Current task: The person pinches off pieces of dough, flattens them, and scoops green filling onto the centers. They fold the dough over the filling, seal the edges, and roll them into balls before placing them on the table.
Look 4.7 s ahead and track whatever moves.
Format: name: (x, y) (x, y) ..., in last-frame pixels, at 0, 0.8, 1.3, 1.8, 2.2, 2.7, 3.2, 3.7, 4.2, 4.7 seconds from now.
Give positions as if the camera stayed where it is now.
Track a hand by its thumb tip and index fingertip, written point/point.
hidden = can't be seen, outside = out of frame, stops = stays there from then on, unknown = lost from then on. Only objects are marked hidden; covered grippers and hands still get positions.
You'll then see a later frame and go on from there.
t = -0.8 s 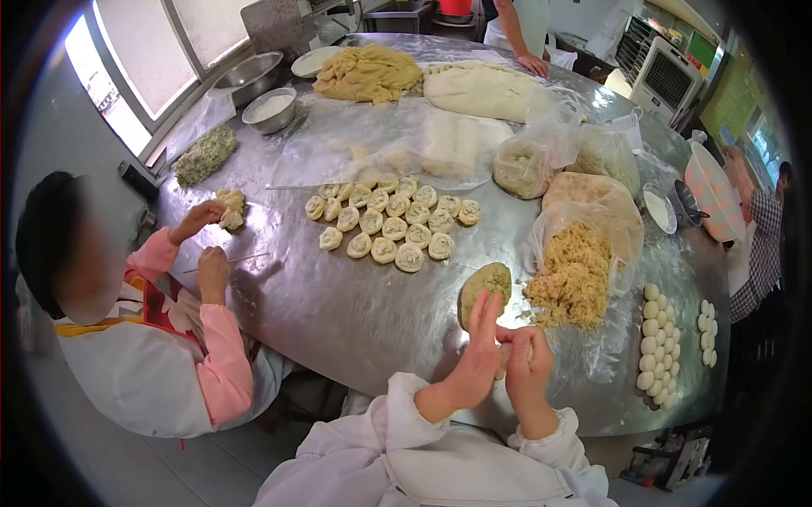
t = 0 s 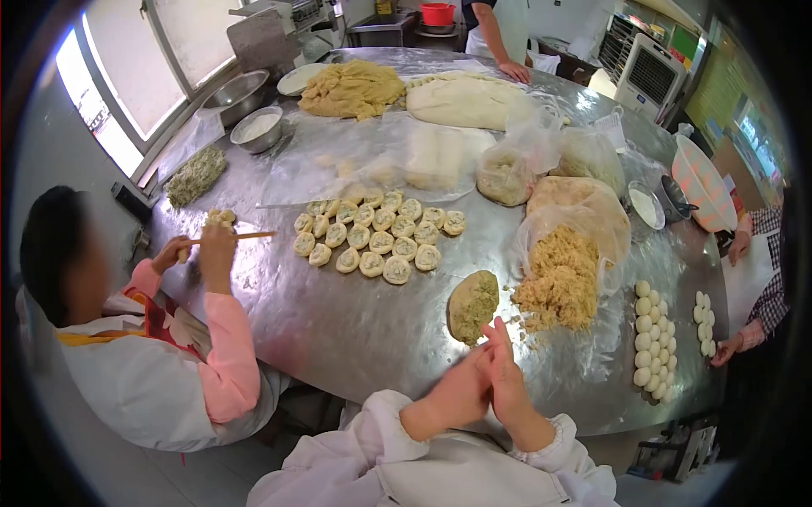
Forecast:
white dough ball: hidden (455, 394) (436, 362) (451, 361) (456, 366) (447, 348) (489, 361) (684, 313) (671, 309) (674, 311)
left hand: (498, 392)/(509, 355) (468, 377)/(480, 382) (407, 317)/(421, 354) (438, 329)/(461, 327) (441, 333)/(465, 335) (456, 333)/(477, 335) (463, 337)/(480, 328) (375, 385)/(374, 378) (349, 318)/(340, 306) (313, 297)/(306, 285)
right hand: (488, 360)/(485, 332) (522, 350)/(524, 344) (478, 367)/(491, 341) (451, 356)/(450, 344) (462, 352)/(444, 353) (487, 349)/(459, 335) (504, 351)/(485, 347) (684, 305)/(686, 313) (675, 301)/(674, 310) (676, 303)/(676, 315)

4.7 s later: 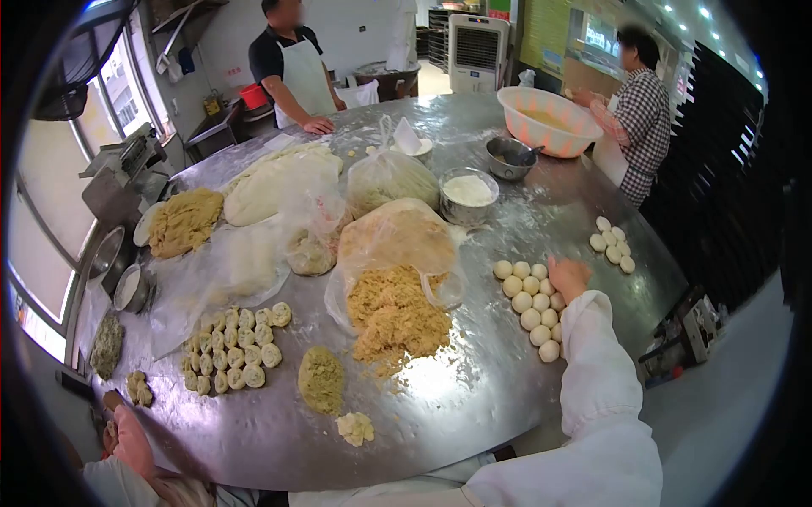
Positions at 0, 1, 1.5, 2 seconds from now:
left hand: (202, 422)/(198, 413) (132, 428)/(129, 423) (144, 431)/(143, 426) (281, 399)/(288, 383)
right hand: (552, 258)/(563, 266) (518, 300)/(527, 295) (445, 353)/(457, 339) (420, 374)/(429, 362)

